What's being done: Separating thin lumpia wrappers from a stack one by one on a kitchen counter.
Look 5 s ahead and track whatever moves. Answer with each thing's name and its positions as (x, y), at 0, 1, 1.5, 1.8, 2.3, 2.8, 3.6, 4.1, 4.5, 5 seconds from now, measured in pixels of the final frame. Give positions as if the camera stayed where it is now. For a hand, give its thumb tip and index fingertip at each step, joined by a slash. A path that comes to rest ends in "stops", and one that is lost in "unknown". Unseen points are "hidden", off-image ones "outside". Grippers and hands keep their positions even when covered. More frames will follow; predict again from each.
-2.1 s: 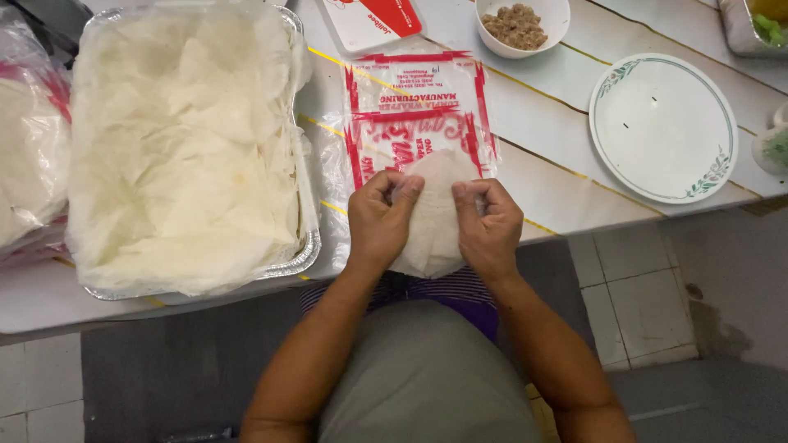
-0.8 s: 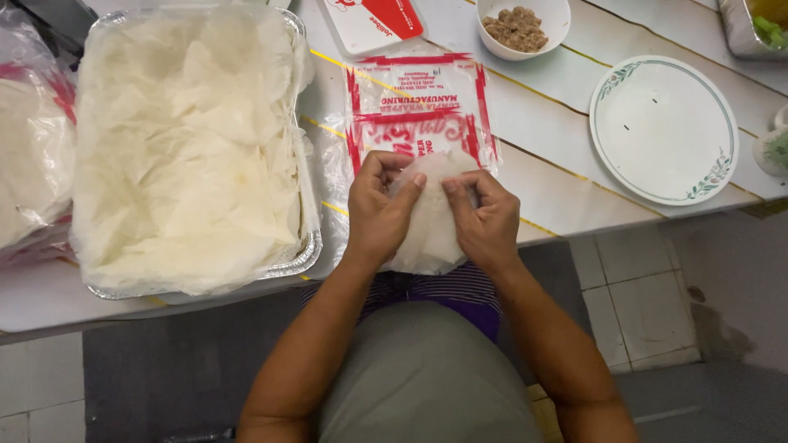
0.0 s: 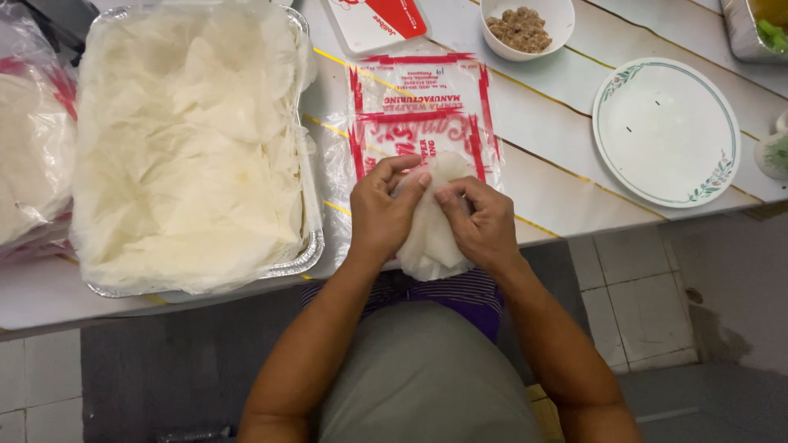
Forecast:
thin round white lumpia wrappers: (435, 217) (433, 218) (431, 220) (430, 220) (429, 225) (429, 226) (429, 224) (432, 225) (431, 198) (427, 198)
left hand: (422, 176)/(414, 157) (425, 183)/(412, 172) (415, 179)/(415, 190) (409, 181)/(412, 192) (425, 179)/(424, 189) (421, 180)/(422, 192) (422, 183)/(415, 195) (421, 178)/(412, 186) (421, 165)/(409, 159) (412, 173)/(412, 182)
right hand: (438, 189)/(438, 196) (449, 179)/(448, 195) (444, 175)/(444, 193) (450, 175)/(450, 196) (440, 186)/(438, 197) (437, 185)/(434, 199) (434, 194)/(441, 206) (439, 201)/(453, 208) (439, 171)/(452, 183) (444, 187)/(445, 187)

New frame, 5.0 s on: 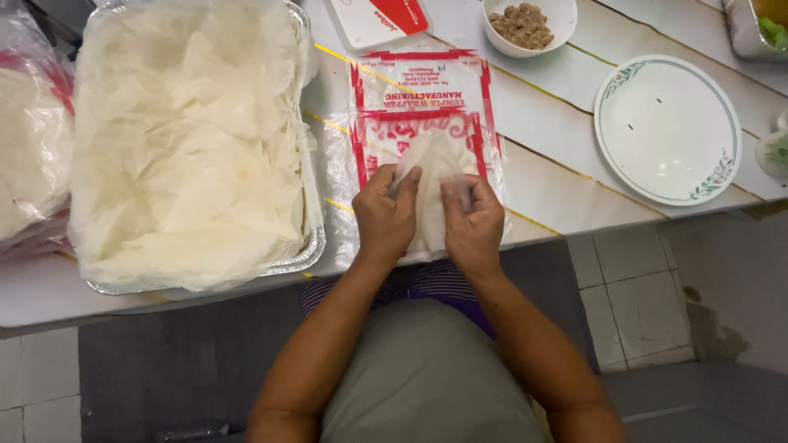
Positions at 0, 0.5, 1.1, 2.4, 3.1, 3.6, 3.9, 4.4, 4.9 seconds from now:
thin round white lumpia wrappers: (430, 194) (433, 191) (428, 185) (438, 144) (420, 168) (430, 185) (446, 174) (439, 182) (433, 189)
left hand: (414, 169)/(414, 178) (403, 158)/(402, 173) (407, 149)/(398, 161) (404, 127)/(398, 135) (384, 149)/(381, 151) (407, 158)/(401, 163) (426, 153)/(423, 157) (397, 147)/(394, 166) (384, 153)/(384, 172)
right hand: (446, 183)/(447, 184) (463, 161)/(461, 170) (442, 184)/(453, 170) (480, 145)/(480, 135) (453, 157)/(457, 147) (440, 165)/(444, 164) (471, 139)/(467, 143) (486, 151)/(484, 161) (487, 159)/(483, 168)

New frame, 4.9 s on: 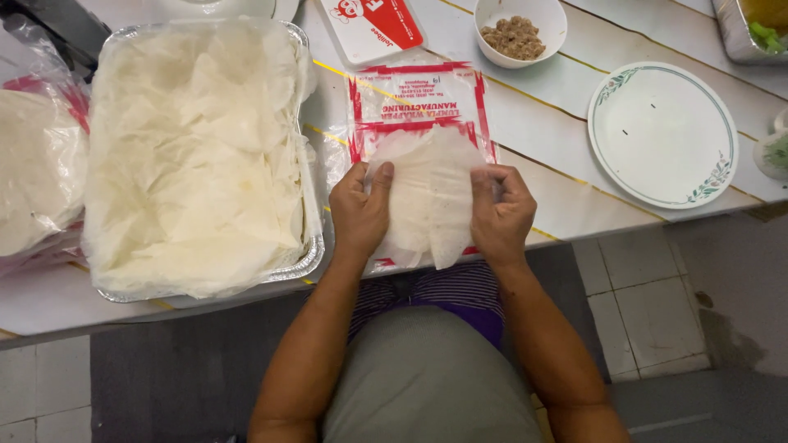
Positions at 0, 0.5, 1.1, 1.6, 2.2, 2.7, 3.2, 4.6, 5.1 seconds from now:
thin round white lumpia wrappers: (428, 197) (430, 215) (431, 213) (429, 216) (420, 219) (423, 231) (420, 227) (420, 214) (432, 219)
left hand: (381, 164)/(382, 183) (429, 171)/(414, 173) (412, 161)/(409, 173) (400, 166)/(396, 178) (406, 171)/(395, 174) (422, 180)/(412, 175) (407, 172)/(402, 175) (414, 173)/(395, 170) (429, 160)/(421, 171)
right hand: (478, 167)/(475, 176) (453, 193)/(452, 198) (456, 171)/(459, 189) (460, 170)/(461, 189) (448, 188)/(450, 192) (443, 191)/(449, 190) (450, 181)/(450, 195) (452, 179)/(451, 190) (457, 192)/(461, 191)

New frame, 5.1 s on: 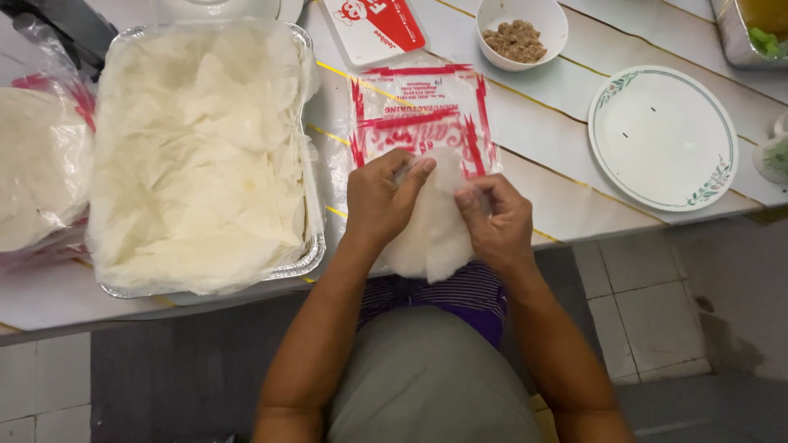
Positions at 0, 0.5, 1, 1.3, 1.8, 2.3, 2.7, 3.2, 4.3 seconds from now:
thin round white lumpia wrappers: (432, 219) (423, 217) (420, 216) (419, 215) (419, 221) (419, 216) (416, 212) (431, 216) (430, 188)
left hand: (430, 161)/(422, 171) (412, 159)/(407, 174) (405, 160)/(404, 174) (420, 179)/(406, 171) (405, 175)/(393, 177) (399, 174)/(385, 166) (403, 194)/(359, 149) (436, 200)/(422, 147) (416, 175)/(402, 176)
right hand: (457, 192)/(461, 191) (447, 178)/(448, 198) (446, 177)/(446, 194) (417, 208)/(441, 187) (438, 182)/(445, 188) (429, 171)/(436, 166) (433, 206)/(438, 154) (440, 206)/(450, 142) (479, 179)/(493, 157)

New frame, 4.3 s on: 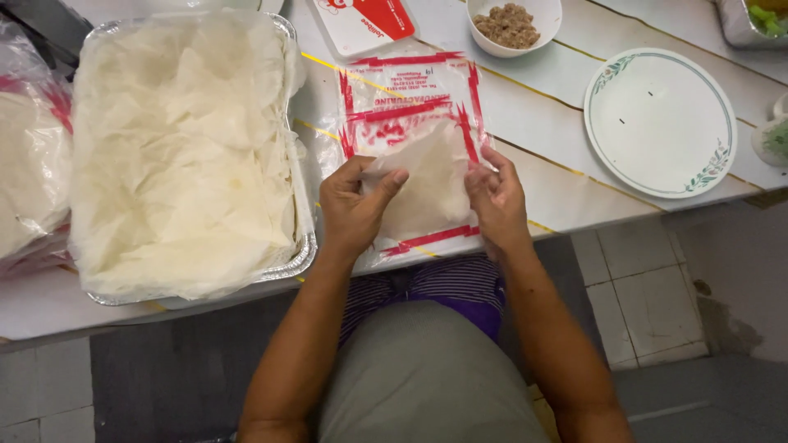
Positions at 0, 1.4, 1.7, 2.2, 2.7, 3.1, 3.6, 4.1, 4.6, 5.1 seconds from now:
thin round white lumpia wrappers: (424, 185) (421, 197) (417, 196) (421, 195) (431, 189) (421, 205) (419, 205) (422, 201) (423, 205) (418, 214)
left hand: (408, 172)/(394, 173) (400, 168)/(399, 180) (379, 162)/(380, 180) (387, 165)/(383, 172) (412, 174)/(407, 180) (398, 172)/(394, 186) (373, 170)/(374, 187) (371, 166)/(371, 182) (405, 175)/(398, 187) (391, 171)/(386, 188)
right hand: (474, 173)/(488, 150) (428, 174)/(447, 184) (434, 178)/(451, 188) (443, 178)/(462, 185) (445, 173)/(472, 127) (428, 180)/(451, 166) (434, 179)/(451, 177) (443, 175)/(460, 175) (424, 200)/(444, 167) (417, 201)/(437, 197)

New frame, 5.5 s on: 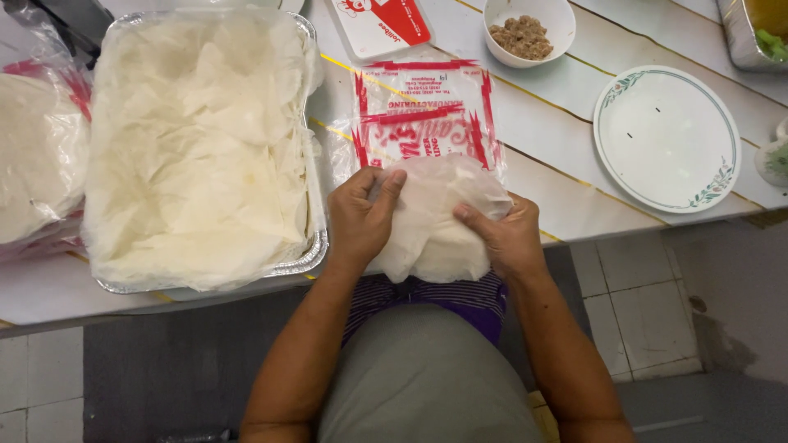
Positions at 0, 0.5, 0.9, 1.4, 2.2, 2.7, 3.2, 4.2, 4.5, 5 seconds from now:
left hand: (396, 170)/(398, 188) (408, 170)/(404, 191) (427, 184)/(418, 199) (398, 169)/(401, 185) (385, 168)/(387, 189) (378, 168)/(381, 189) (409, 177)/(395, 180) (413, 189)/(406, 191) (405, 181)/(403, 183) (409, 189)/(403, 185)
right hand: (441, 205)/(459, 203) (447, 215)/(458, 202) (435, 198)/(442, 191) (444, 177)/(453, 184) (450, 181)/(459, 190) (450, 178)/(461, 191) (452, 180)/(465, 192) (438, 198)/(451, 199) (438, 202)/(446, 202) (441, 211)/(454, 214)

